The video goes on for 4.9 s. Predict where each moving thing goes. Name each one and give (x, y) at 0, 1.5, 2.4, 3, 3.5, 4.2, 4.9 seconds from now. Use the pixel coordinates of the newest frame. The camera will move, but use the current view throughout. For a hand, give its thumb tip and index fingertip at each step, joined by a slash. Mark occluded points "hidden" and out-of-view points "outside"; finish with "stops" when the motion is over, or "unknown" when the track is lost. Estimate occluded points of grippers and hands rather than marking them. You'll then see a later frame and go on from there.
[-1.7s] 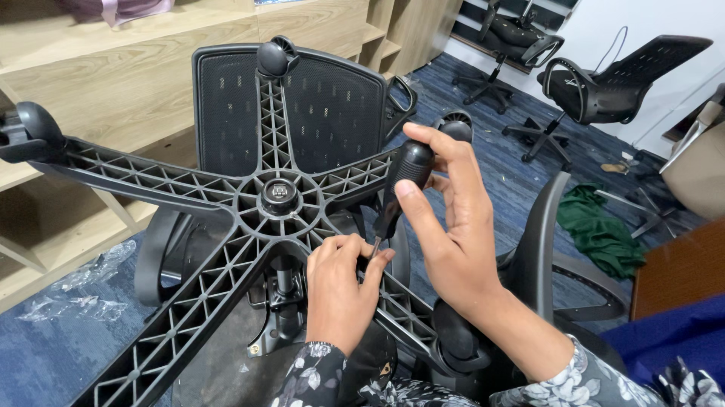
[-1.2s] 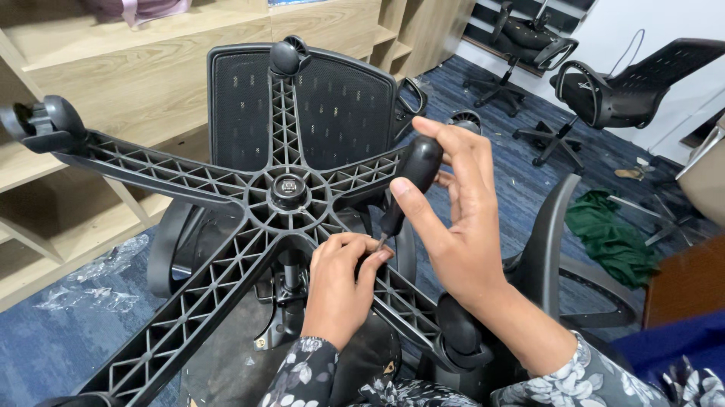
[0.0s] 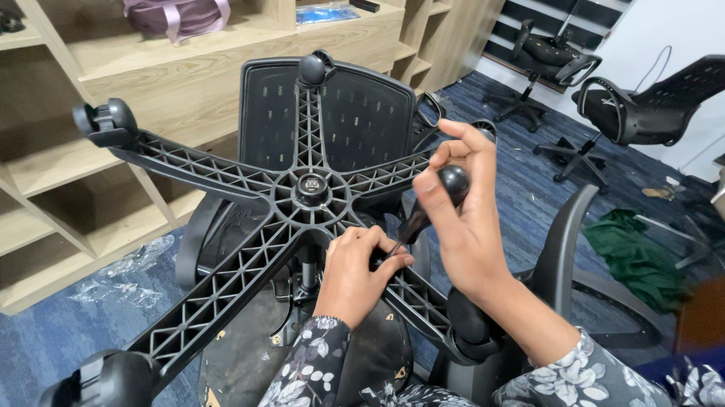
black-handled screwdriver: (426, 209) (422, 204) (433, 125) (375, 154) (373, 158) (381, 161) (378, 164)
left hand: (408, 260)/(390, 256) (408, 257)/(388, 257) (394, 283)/(390, 249) (398, 279)/(391, 246) (358, 219)/(362, 198) (369, 230)/(365, 210) (365, 225)/(362, 216)
right hand: (423, 178)/(445, 126) (407, 193)/(421, 145) (446, 93)/(483, 47) (375, 145)/(396, 97) (381, 155)/(383, 106) (377, 156)/(398, 101) (387, 148)/(385, 108)

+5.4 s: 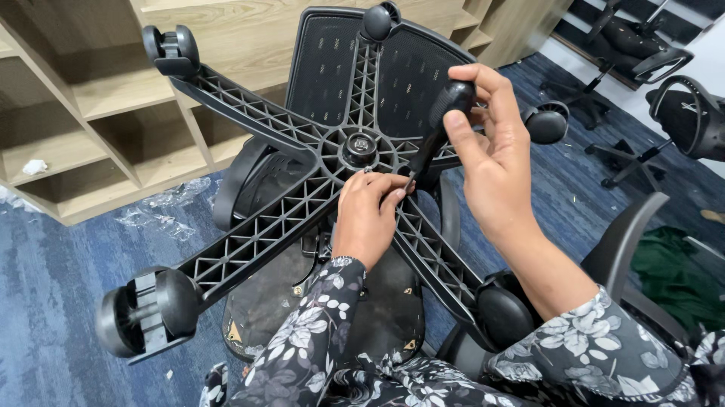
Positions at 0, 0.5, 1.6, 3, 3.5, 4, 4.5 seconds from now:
left hand: (400, 190)/(406, 184) (404, 197)/(406, 188) (402, 185)/(406, 166) (422, 159)/(428, 120) (435, 162)/(435, 122) (436, 169)/(403, 146) (425, 160)/(420, 128)
right hand: (445, 113)/(453, 78) (437, 126)/(466, 85) (435, 132)/(444, 77) (462, 114)/(455, 77) (456, 108)/(454, 76) (440, 125)/(454, 79) (451, 128)/(459, 99)

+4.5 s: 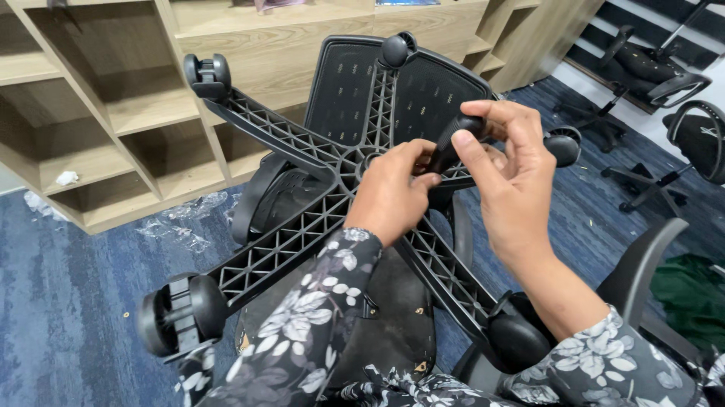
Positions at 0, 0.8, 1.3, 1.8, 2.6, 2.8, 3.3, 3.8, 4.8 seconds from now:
black-handled screwdriver: (449, 147) (458, 158) (448, 151) (451, 145) (449, 149) (449, 151) (446, 148) (449, 140) (437, 151)
left hand: (439, 176)/(435, 147) (444, 180)/(447, 150) (452, 181)/(432, 168) (452, 175)/(450, 131) (448, 174)/(447, 140) (441, 176)/(446, 143) (448, 174)/(443, 136) (443, 174)/(436, 142) (319, 253)/(290, 238)
right hand: (464, 146)/(472, 119) (462, 143)/(471, 113) (471, 143)/(467, 112) (454, 143)/(462, 114) (461, 140)/(463, 114) (463, 143)/(464, 115) (459, 146)/(463, 113) (449, 137)/(451, 107) (440, 130)/(443, 104)

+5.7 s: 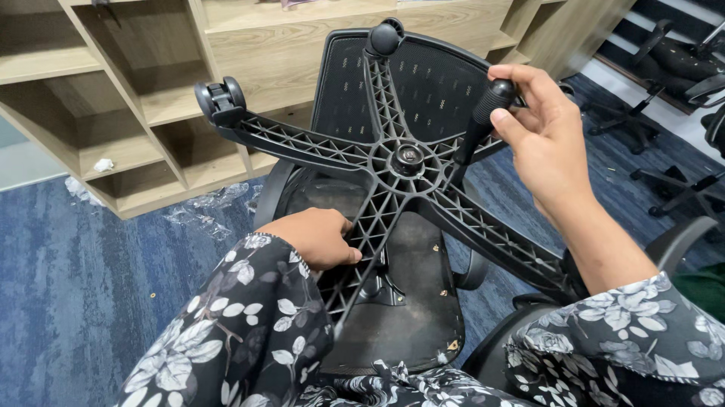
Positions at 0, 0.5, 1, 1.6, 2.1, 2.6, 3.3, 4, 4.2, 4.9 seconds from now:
black-handled screwdriver: (477, 130) (487, 124) (422, 159) (411, 180) (413, 187) (410, 193) (427, 173) (405, 169) (416, 171) (412, 174)
black five-leg chair base with casters: (406, 164) (413, 162) (402, 157) (404, 162) (407, 164) (404, 166) (421, 175) stops
left hand: (355, 257)/(344, 238) (374, 256)/(366, 235) (358, 244)/(361, 238) (367, 250)/(368, 240) (368, 249)/(370, 243) (368, 211)/(370, 192) (435, 208)/(410, 184) (454, 203)/(399, 152) (469, 223)/(398, 160) (367, 129)/(381, 130)
right hand: (491, 118)/(495, 76) (491, 116)/(516, 61) (440, 127)/(461, 75) (419, 156)/(441, 88) (425, 174)/(440, 103) (428, 180)/(441, 99) (436, 178)/(435, 116) (429, 153)/(410, 118) (452, 141)/(429, 109) (447, 132)/(424, 104)

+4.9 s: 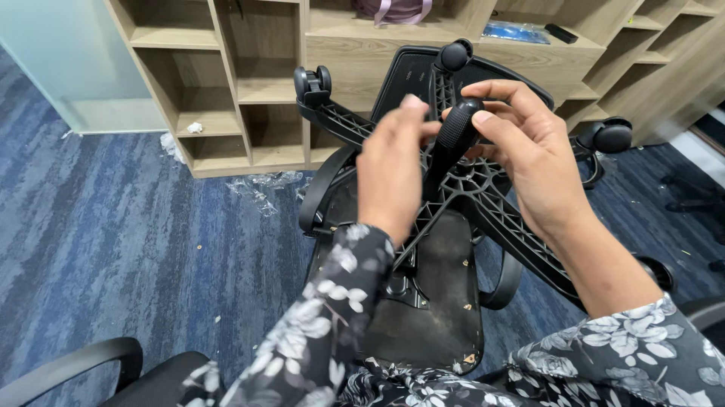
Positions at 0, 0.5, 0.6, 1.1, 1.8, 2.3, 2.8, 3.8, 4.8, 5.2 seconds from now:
black-handled screwdriver: (447, 147) (451, 142) (457, 138) (444, 146) (440, 143) (435, 140) (431, 139) (434, 130) (424, 140) (436, 131)
left hand: (419, 103)/(430, 115) (439, 121)/(442, 133) (441, 116)/(445, 129) (392, 114)/(415, 120) (427, 132)/(428, 125) (423, 170)/(432, 136) (431, 177)/(425, 144) (422, 174)/(418, 146) (415, 185)/(419, 135) (429, 166)/(424, 129)
right hand: (482, 116)/(468, 93) (459, 136)/(466, 95) (458, 135)/(464, 95) (461, 130)/(465, 90) (453, 128)/(457, 89) (450, 136)/(446, 90) (443, 128)/(435, 95) (443, 132)/(443, 88) (441, 128)/(431, 93) (442, 133)/(448, 95)

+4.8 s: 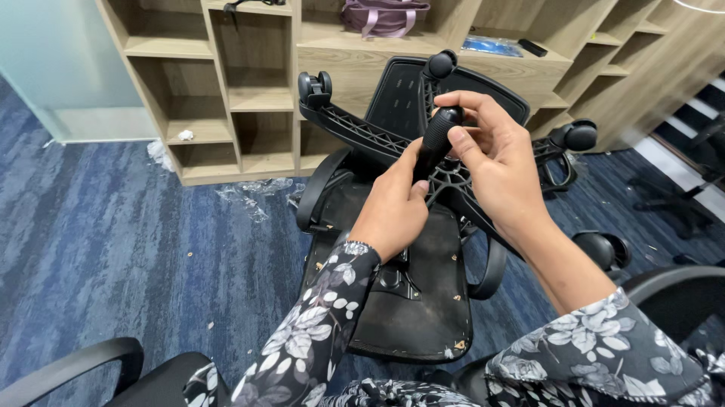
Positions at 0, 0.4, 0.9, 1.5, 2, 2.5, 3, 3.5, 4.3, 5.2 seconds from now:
black-handled screwdriver: (433, 145) (442, 137) (433, 133) (419, 138) (430, 126) (425, 129) (435, 143) (426, 131) stops
left hand: (424, 185)/(426, 141) (434, 169)/(428, 136) (425, 170)/(425, 141) (434, 167)/(416, 148) (417, 160)/(413, 144) (426, 169)/(414, 145) (435, 184)/(424, 157) (416, 167)/(416, 149) stops
right hand: (449, 134)/(440, 104) (450, 138)/(454, 106) (444, 120)/(438, 94) (426, 125)/(425, 100) (431, 123)/(438, 94) (448, 115)/(442, 96) (431, 121)/(434, 92) (431, 116)/(438, 87) (438, 111)/(429, 78) (440, 115)/(431, 88)

